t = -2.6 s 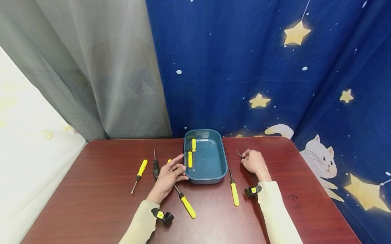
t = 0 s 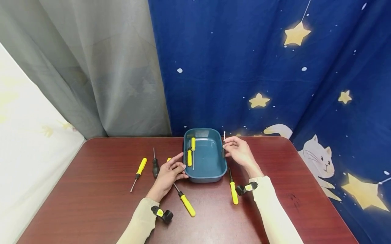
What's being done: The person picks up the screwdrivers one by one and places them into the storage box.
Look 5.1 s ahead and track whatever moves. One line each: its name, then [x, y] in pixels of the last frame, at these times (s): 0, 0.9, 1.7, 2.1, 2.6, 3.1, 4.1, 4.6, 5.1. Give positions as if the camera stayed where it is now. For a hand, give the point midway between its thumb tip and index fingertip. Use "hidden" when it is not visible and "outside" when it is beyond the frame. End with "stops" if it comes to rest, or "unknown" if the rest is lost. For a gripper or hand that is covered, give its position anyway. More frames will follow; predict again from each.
small black-handled screwdriver: [224, 146] [212, 149] [204, 152] [200, 155] [198, 159] [196, 163] [195, 166] stops
right hand: [222, 145] [208, 148] [200, 151] [196, 155] [194, 159] [194, 161] [192, 165] [191, 163] [192, 158]

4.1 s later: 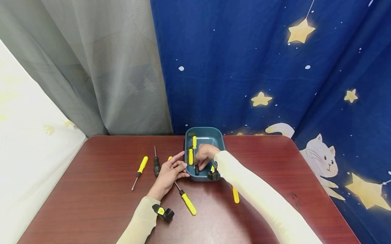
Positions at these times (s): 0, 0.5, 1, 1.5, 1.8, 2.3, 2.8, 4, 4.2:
right hand: [193, 164] [192, 162] [194, 157] [195, 154] [195, 153] [199, 149] [206, 144] [225, 144] [227, 146]

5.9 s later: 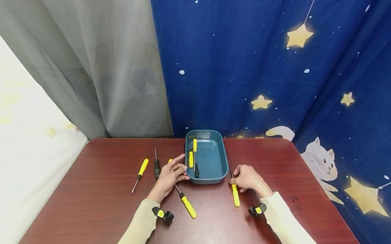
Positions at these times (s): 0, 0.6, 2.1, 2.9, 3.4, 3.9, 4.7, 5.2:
yellow-handled screwdriver: [235, 188] [235, 188] [236, 163] [231, 154] [227, 150] [222, 147] [214, 148] [209, 148]
right hand: [230, 181] [230, 180] [232, 156] [228, 146] [224, 141] [218, 139] [209, 141] [205, 141]

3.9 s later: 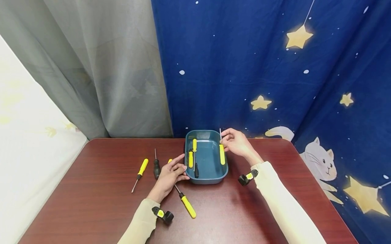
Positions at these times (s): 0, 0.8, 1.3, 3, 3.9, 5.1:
yellow-handled screwdriver: [222, 147] [214, 148] [209, 149] [201, 152] [200, 154] [198, 154]
right hand: [218, 139] [209, 141] [204, 142] [197, 147] stops

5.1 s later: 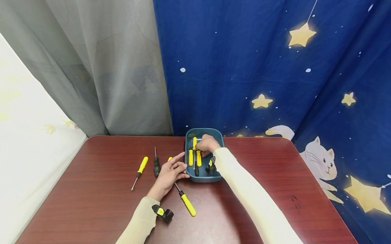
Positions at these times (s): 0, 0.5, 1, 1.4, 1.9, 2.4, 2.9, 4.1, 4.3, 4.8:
right hand: [196, 148] [196, 149] [195, 143] [197, 143] [206, 143] [218, 143] [223, 145] [222, 153] stops

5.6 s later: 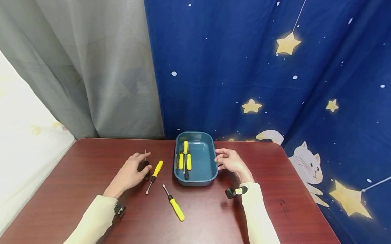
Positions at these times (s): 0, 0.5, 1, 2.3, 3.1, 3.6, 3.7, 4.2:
yellow-handled screwdriver: [129, 176] [129, 176] [132, 171] [135, 168] [147, 162] [155, 162] [158, 161] [167, 157]
left hand: [146, 160] [133, 164] [130, 167] [134, 159] [144, 153] [153, 151] [155, 150] [165, 146]

